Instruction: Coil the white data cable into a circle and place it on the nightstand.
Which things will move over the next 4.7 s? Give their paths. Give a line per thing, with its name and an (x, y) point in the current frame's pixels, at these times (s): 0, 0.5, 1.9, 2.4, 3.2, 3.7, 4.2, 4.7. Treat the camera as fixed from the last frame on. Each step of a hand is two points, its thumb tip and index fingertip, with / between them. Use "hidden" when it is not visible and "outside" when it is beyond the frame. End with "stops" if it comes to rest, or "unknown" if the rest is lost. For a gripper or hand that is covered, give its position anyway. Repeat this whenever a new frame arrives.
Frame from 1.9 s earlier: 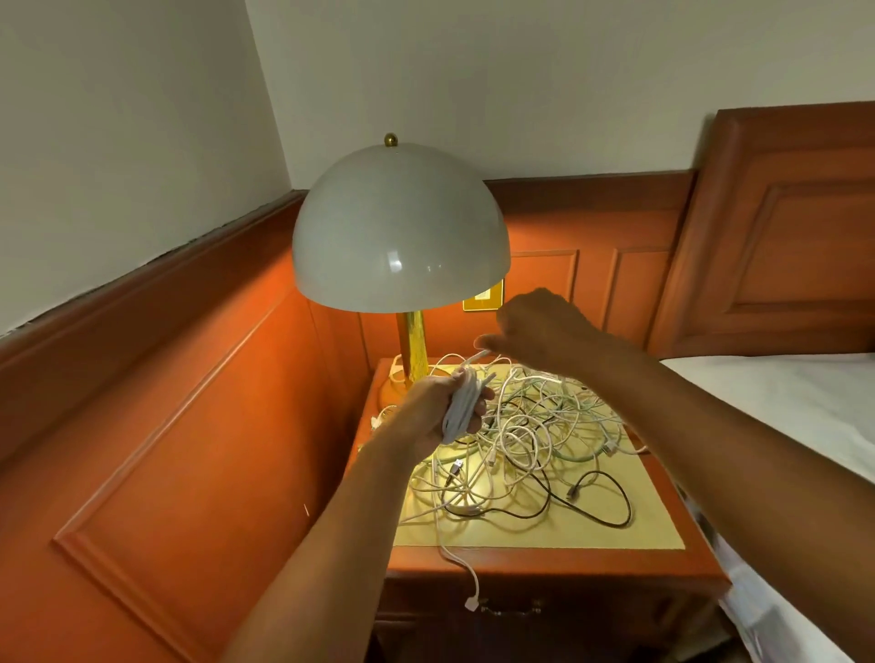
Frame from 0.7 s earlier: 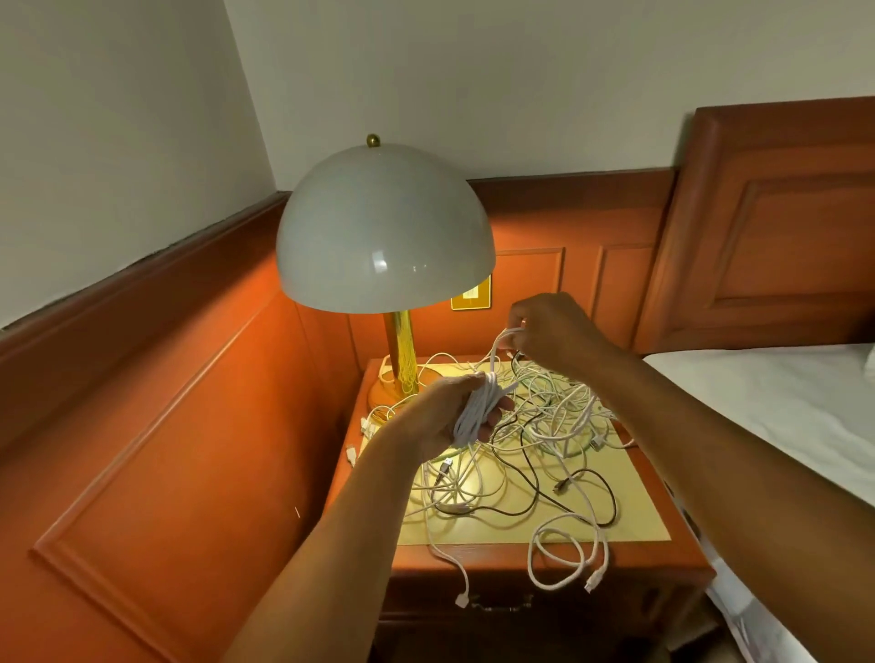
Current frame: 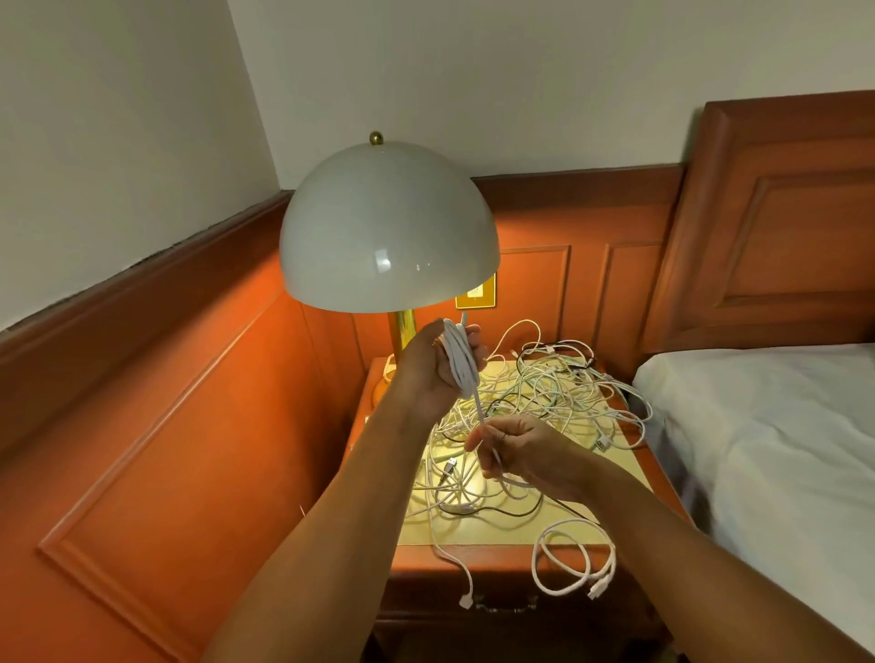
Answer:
white data cable: (461, 361) (458, 358) (464, 338) (475, 387) (505, 490) (500, 498) (491, 482) (465, 460)
left hand: (453, 324)/(482, 334) (445, 309)/(485, 325) (467, 287)/(504, 310) (479, 340)/(512, 354) (516, 445)/(534, 474) (499, 451)/(522, 478) (487, 440)/(516, 459) (461, 416)/(504, 438)
right hand: (479, 428)/(469, 454) (488, 444)/(489, 461) (498, 521)/(485, 518) (496, 497)/(479, 535) (512, 432)/(528, 445) (510, 454)/(502, 466) (499, 520)/(495, 536) (481, 560)/(460, 591)

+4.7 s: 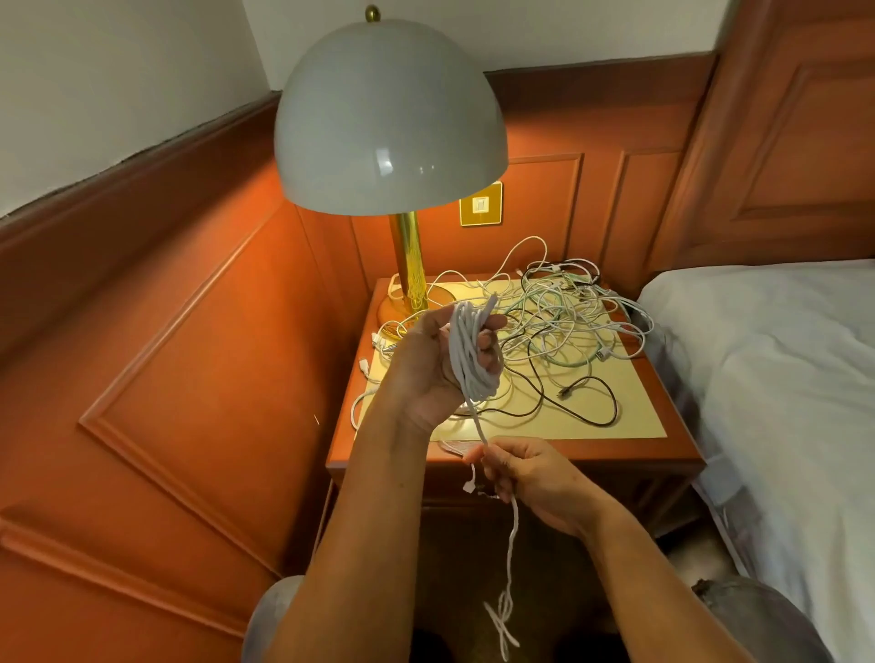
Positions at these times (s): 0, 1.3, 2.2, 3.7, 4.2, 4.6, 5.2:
white data cable: (470, 353) (495, 352) (495, 377) (497, 375) (493, 347) (478, 347) (477, 350)
left hand: (467, 309)/(509, 328) (484, 303)/(520, 334) (510, 339)/(535, 370) (505, 348)/(537, 375) (472, 319)/(512, 326) (474, 300)/(491, 309) (468, 327)/(474, 332)
right hand: (484, 442)/(465, 468) (509, 399)/(501, 412) (503, 315)/(559, 320) (527, 299)/(544, 315) (499, 375)/(493, 383) (526, 318)/(483, 351) (498, 344)/(505, 361)

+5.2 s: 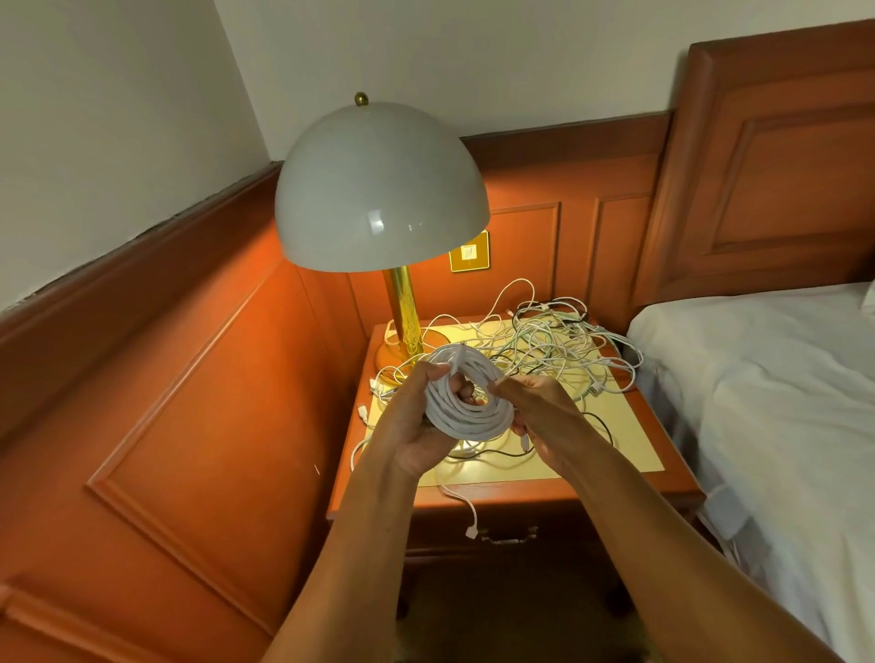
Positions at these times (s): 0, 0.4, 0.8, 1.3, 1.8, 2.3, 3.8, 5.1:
white data cable: (468, 394) (465, 406) (477, 414) (475, 421) (459, 410) (462, 420) (487, 428) (504, 447)
left hand: (458, 372)/(463, 378) (450, 367)/(467, 372) (468, 382)/(480, 385) (459, 401)/(469, 402) (445, 398)/(447, 393) (454, 401)/(438, 397) (465, 421)/(468, 408) (493, 436)/(486, 421)
right hand: (488, 387)/(496, 403) (468, 394)/(462, 396) (485, 413)/(475, 392) (496, 416)/(488, 398) (517, 474)/(495, 461) (516, 426)/(497, 426) (611, 431)/(571, 445) (545, 474)/(533, 415)

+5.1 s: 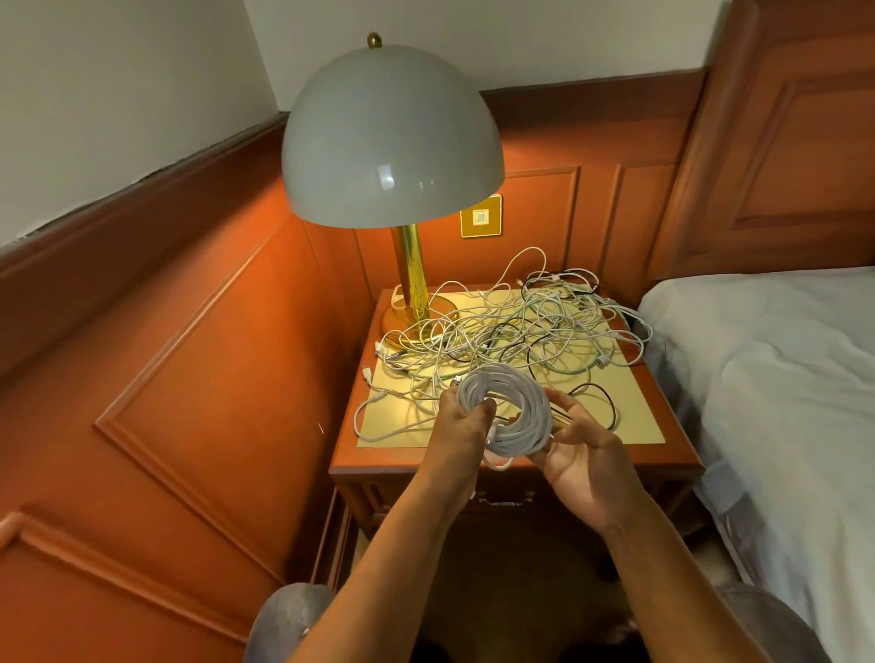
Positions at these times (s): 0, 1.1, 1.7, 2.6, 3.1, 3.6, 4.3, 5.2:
white data cable: (506, 409) (493, 405) (516, 426) (528, 440) (536, 440) (537, 432) (490, 416) (483, 413)
left hand: (495, 398)/(489, 383) (481, 391)/(470, 382) (506, 410)/(503, 398) (511, 421)/(502, 414) (518, 425)/(510, 414) (531, 412)/(522, 405) (484, 399)/(471, 386) (472, 397)/(465, 389)
right hand: (546, 436)/(538, 379) (612, 403)/(600, 396) (535, 441)/(509, 416) (543, 447)/(527, 424) (526, 453)/(552, 386) (545, 417)/(543, 391) (515, 391)/(505, 377) (562, 433)/(560, 431)

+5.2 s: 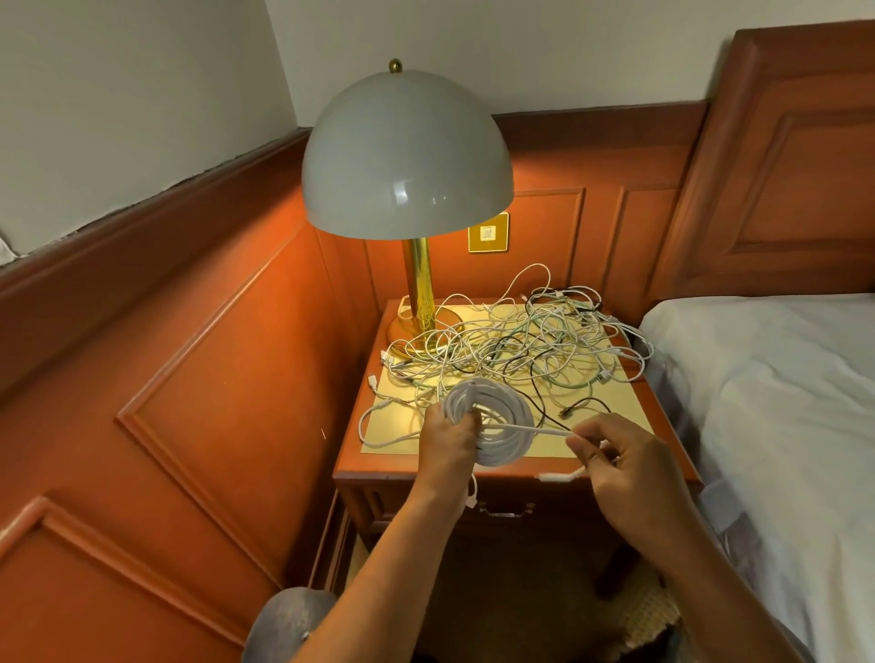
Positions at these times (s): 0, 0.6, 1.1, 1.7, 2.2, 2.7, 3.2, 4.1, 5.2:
white data cable: (489, 421) (505, 430) (495, 425) (482, 420) (476, 433) (480, 429) (453, 437) (386, 430) (358, 435)
left hand: (479, 405)/(471, 398) (496, 416)/(487, 407) (487, 415)/(479, 401) (473, 412)/(469, 396) (478, 421)/(469, 404) (475, 424)/(468, 409) (456, 437)/(437, 414) (384, 422)/(389, 410) (352, 432)/(356, 420)
right hand: (566, 442)/(564, 440) (567, 440)/(560, 433) (559, 442)/(552, 433) (545, 421)/(521, 425) (505, 437)/(475, 410) (517, 401)/(509, 391) (451, 391)/(449, 389) (405, 407)/(411, 400) (379, 438)/(375, 430)

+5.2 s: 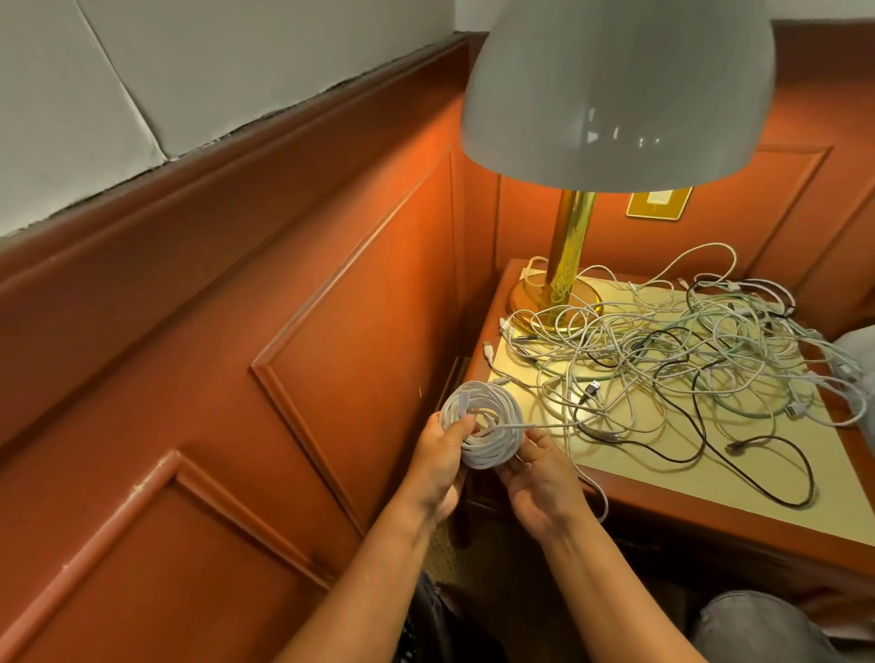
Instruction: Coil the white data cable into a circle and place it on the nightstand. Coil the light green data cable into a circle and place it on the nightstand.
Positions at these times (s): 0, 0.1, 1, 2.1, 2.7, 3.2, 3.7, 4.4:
white data cable: (483, 422) (479, 427) (436, 416) (490, 390) (490, 390) (501, 358) stops
light green data cable: (738, 409) (738, 409) (738, 409) (738, 409) (738, 409) (738, 409) (738, 409) (707, 388)
tangled pile of cables: (667, 358) (667, 358) (670, 359) (677, 353) (682, 357) (685, 349) (680, 348) (717, 358)
left hand: (478, 417)/(482, 404) (481, 422)/(485, 410) (437, 418)/(421, 400) (477, 379)/(461, 372) (510, 416)/(463, 375) (516, 379)/(481, 342) (512, 385)/(480, 339) (676, 393)/(671, 368)
right hand: (507, 432)/(503, 421) (500, 433)/(498, 425) (485, 431)/(491, 376) (576, 390)/(570, 380) (566, 421)/(574, 384) (588, 381)/(599, 353) (574, 394)/(590, 362) (805, 403)/(784, 411)

